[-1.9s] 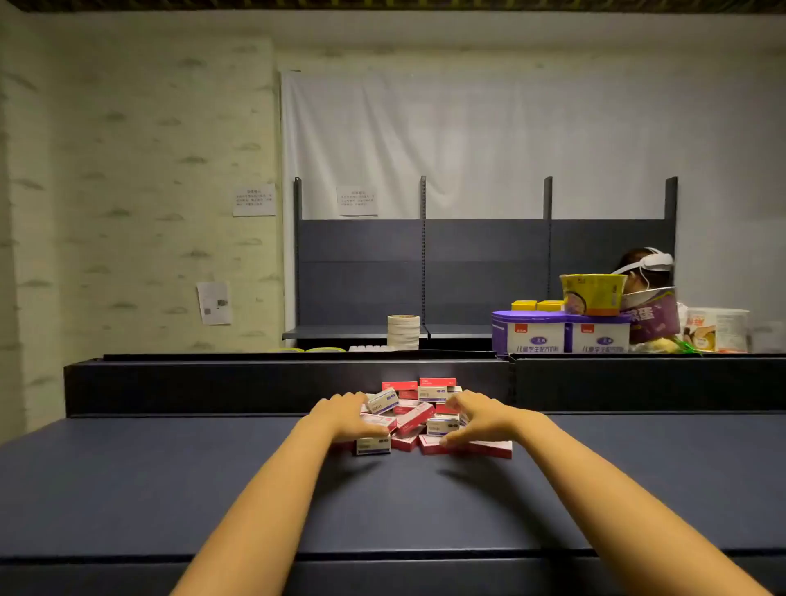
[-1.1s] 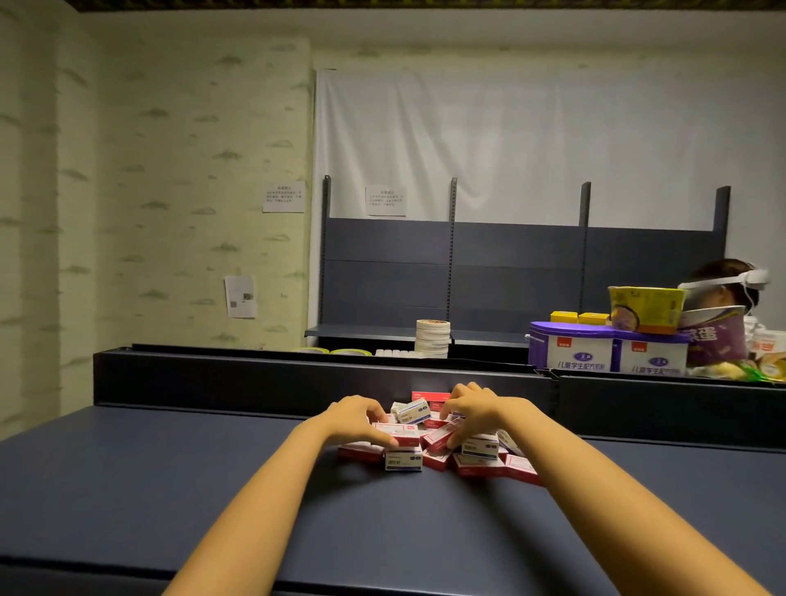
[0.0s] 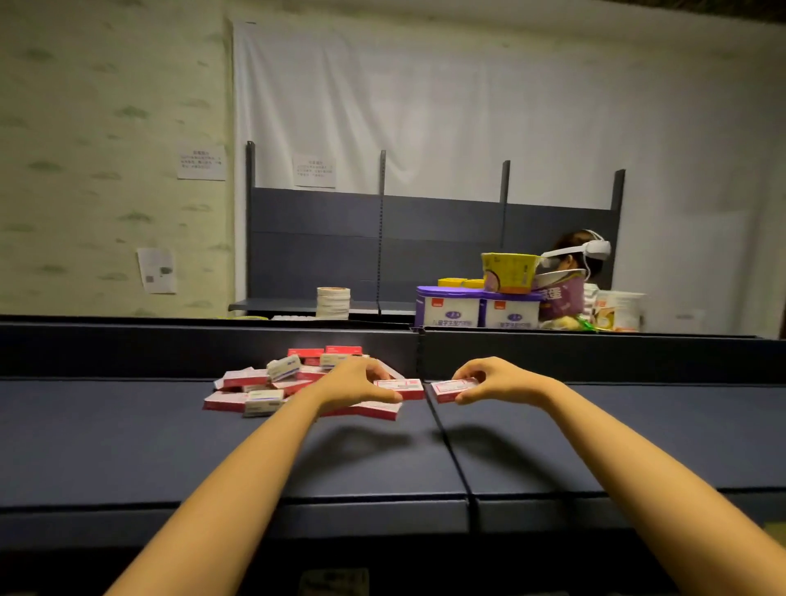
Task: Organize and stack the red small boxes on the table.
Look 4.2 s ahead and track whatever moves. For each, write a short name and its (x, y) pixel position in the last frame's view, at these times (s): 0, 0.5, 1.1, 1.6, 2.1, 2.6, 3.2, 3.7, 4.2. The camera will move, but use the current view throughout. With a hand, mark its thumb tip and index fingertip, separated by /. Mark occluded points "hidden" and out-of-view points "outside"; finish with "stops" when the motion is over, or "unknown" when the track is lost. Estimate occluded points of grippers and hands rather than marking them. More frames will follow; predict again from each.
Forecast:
small red box: (399, 388) (568, 453) (580, 476) stops
small red box: (453, 390) (601, 456) (615, 473) stops
small red box: hidden hidden hidden hidden hidden (347, 372) (342, 370) (382, 384) (543, 434)
small red box: (375, 408) (375, 408) (375, 408) (375, 408) (375, 408) (375, 408) (375, 406) (436, 399) (611, 437)
left hand: (400, 395)/(392, 384) (558, 455)/(536, 442) (565, 475)/(539, 456) (551, 455)/(514, 412) (406, 420)/(380, 380) (354, 384)/(337, 367) (338, 374)/(331, 356) (371, 390)/(370, 374) (528, 440)/(525, 417)
right hand: (453, 397)/(450, 385) (603, 460)/(584, 446) (614, 477)/(597, 459) (603, 443)/(579, 405) (451, 419)/(440, 380) (382, 394)/(391, 368) (373, 413)/(384, 405) (444, 408)/(440, 396) (619, 446)/(607, 434)

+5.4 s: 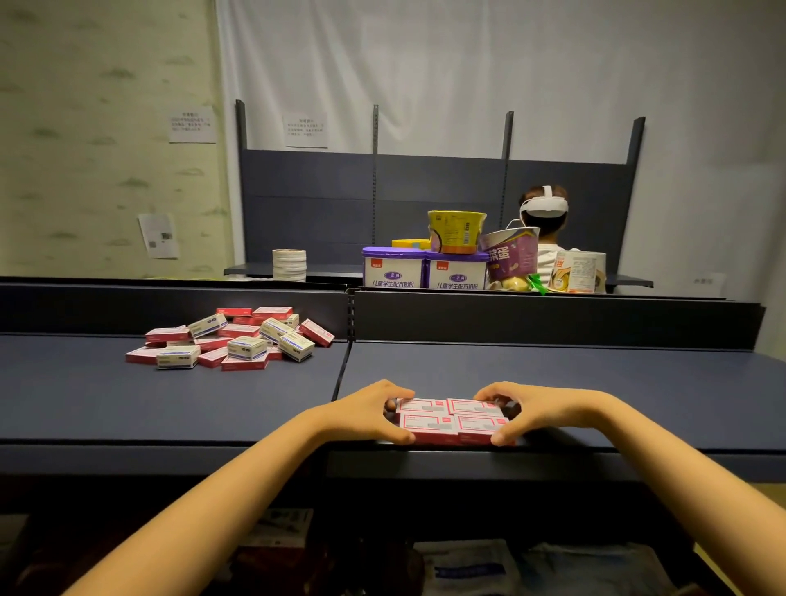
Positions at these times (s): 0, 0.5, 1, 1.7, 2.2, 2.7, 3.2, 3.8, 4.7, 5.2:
small red box: (168, 334) (168, 334) (168, 334) (168, 334) (172, 334) (176, 326) (236, 318) (416, 382) (419, 400) (425, 401)
small red box: (273, 312) (273, 312) (273, 312) (273, 312) (273, 312) (274, 311) (341, 320) (475, 387) (470, 400) (475, 401)
left hand: (412, 429)/(418, 400) (419, 427)/(417, 405) (392, 410)/(378, 359) (203, 343)/(204, 316) (168, 343)/(173, 328) (170, 332)/(174, 319) (232, 325)/(235, 309) (412, 386)/(415, 372) (414, 401)/(419, 389) (344, 362)/(346, 343)
right hand: (485, 434)/(471, 401) (486, 432)/(468, 401) (462, 384)/(445, 358) (274, 333)/(284, 310) (275, 312)/(289, 295) (274, 316)/(284, 308) (344, 323)/(345, 316) (482, 392)/(475, 381) (476, 408)/(469, 393) (401, 343)/(392, 320)

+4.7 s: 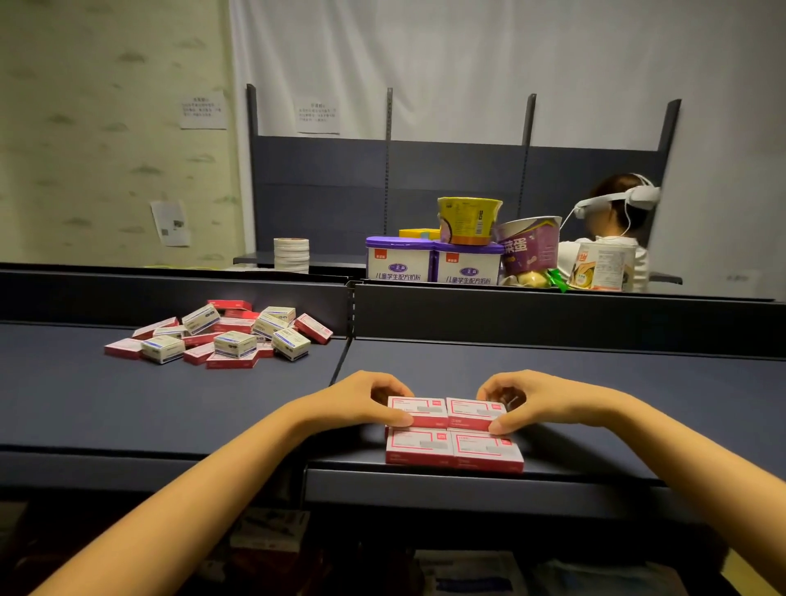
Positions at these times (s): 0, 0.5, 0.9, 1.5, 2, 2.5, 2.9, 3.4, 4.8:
small red box: (125, 348) (125, 348) (128, 348) (133, 348) (119, 341) (117, 329) (153, 309) (297, 347) (418, 435)
small red box: (230, 305) (230, 305) (230, 305) (230, 305) (226, 306) (230, 305) (252, 292) (381, 328) (485, 436)
left hand: (411, 412)/(418, 398) (334, 366)/(338, 343) (190, 334)/(202, 310) (122, 352)/(141, 335) (111, 345)/(123, 335) (110, 334)/(120, 324) (146, 319)/(152, 308) (288, 353)/(293, 338) (413, 441)/(393, 399)
right hand: (483, 423)/(475, 405) (398, 346)/(391, 319) (279, 316)/(286, 296) (225, 296)/(244, 288) (230, 306)/(235, 303) (228, 314)/(240, 306) (250, 299)/(260, 283) (387, 338)/(381, 313) (495, 448)/(505, 417)

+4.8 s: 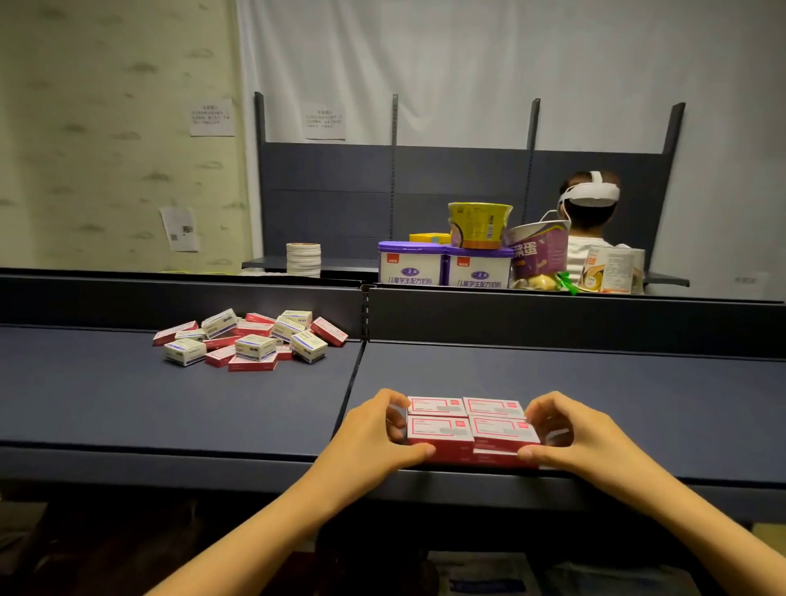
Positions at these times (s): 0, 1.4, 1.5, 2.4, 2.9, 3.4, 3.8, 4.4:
small red box: (174, 333) (174, 333) (172, 332) (292, 319) (424, 381) (436, 399) stops
small red box: (328, 332) (328, 332) (329, 330) (385, 321) (493, 380) (496, 401) stops
left hand: (435, 439)/(414, 399) (171, 346)/(175, 326) (166, 344)/(172, 332) (283, 327)/(290, 311) (415, 389)/(422, 370) (427, 403)/(430, 387) (430, 402)/(433, 378) (278, 334)/(287, 302)
right hand: (515, 446)/(524, 417) (323, 327)/(332, 310) (322, 337)/(333, 319) (381, 330)/(383, 318) (492, 387)/(479, 372) (492, 403)/(480, 389) (487, 402)/(477, 379) (335, 320)/(335, 296)

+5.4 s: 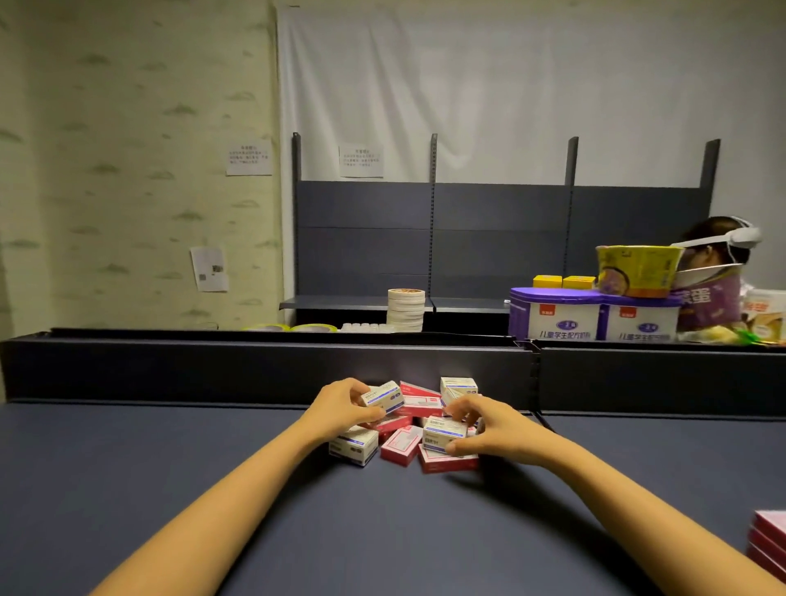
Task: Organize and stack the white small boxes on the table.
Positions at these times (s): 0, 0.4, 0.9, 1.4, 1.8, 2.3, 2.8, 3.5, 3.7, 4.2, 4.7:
small white box with blue stripe: (382, 398) (403, 388) (681, 422) outside outside outside outside stops
small white box with blue stripe: (445, 435) (459, 420) outside outside outside outside outside stops
small white box with blue stripe: (466, 407) (466, 407) (466, 407) (466, 407) (466, 407) (466, 407) (466, 407) (466, 407) (466, 407) (464, 405) (525, 392)
small white box with blue stripe: (501, 430) (501, 430) (501, 430) (501, 430) (501, 430) (501, 430) (501, 430) (501, 430) (501, 430) (498, 427) (581, 397)
left hand: (385, 412)/(370, 389) (403, 404)/(396, 386) (674, 434)/(656, 411) outside outside outside outside (487, 400)/(455, 356) (463, 410)/(440, 370) (465, 411)/(451, 383) (525, 399)/(511, 378)
right hand: (442, 445)/(444, 413) (462, 435)/(455, 406) outside/(769, 405) outside outside outside outside (584, 381)/(556, 344) (526, 408)/(509, 373) (499, 451)/(497, 421) (594, 417)/(574, 392)

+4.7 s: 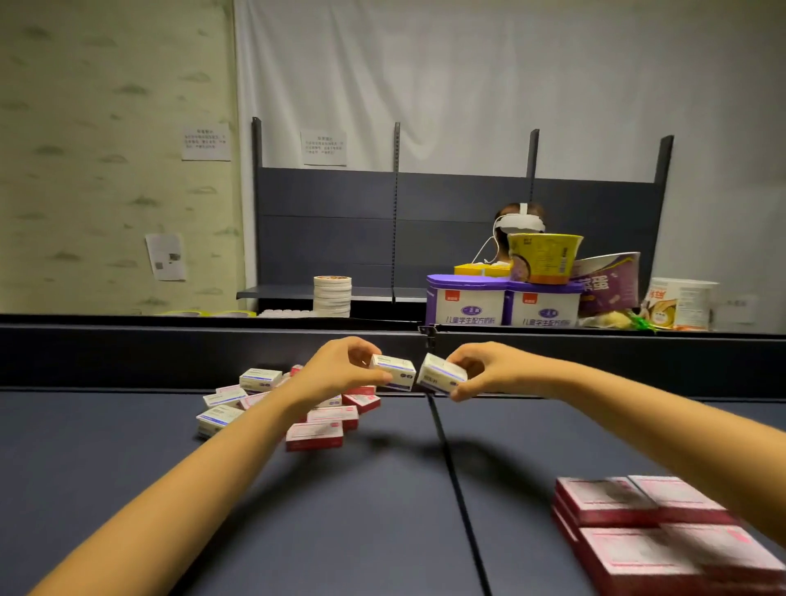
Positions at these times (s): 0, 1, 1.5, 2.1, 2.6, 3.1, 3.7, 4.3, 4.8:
small white box with blue stripe: (392, 372) outside outside outside hidden hidden hidden hidden hidden
small white box with blue stripe: (442, 376) outside outside outside hidden hidden hidden hidden hidden
small white box with blue stripe: (219, 420) (219, 420) (219, 420) (219, 420) (219, 420) (219, 420) (219, 420) (226, 425) (307, 377)
small white box with blue stripe: (352, 371) (352, 371) (352, 371) (352, 371) (352, 371) (352, 371) (352, 371) (359, 372) (430, 352)
left hand: (389, 378)/(383, 359) outside outside outside outside (347, 452)/(317, 356) (215, 449)/(223, 403) (221, 438)/(232, 402) (307, 392)/(296, 375)
right hand: (447, 395)/(439, 372) outside outside outside outside (541, 425)/(505, 339) (336, 372)/(359, 339) (357, 388)/(364, 367) (431, 363)/(423, 349)

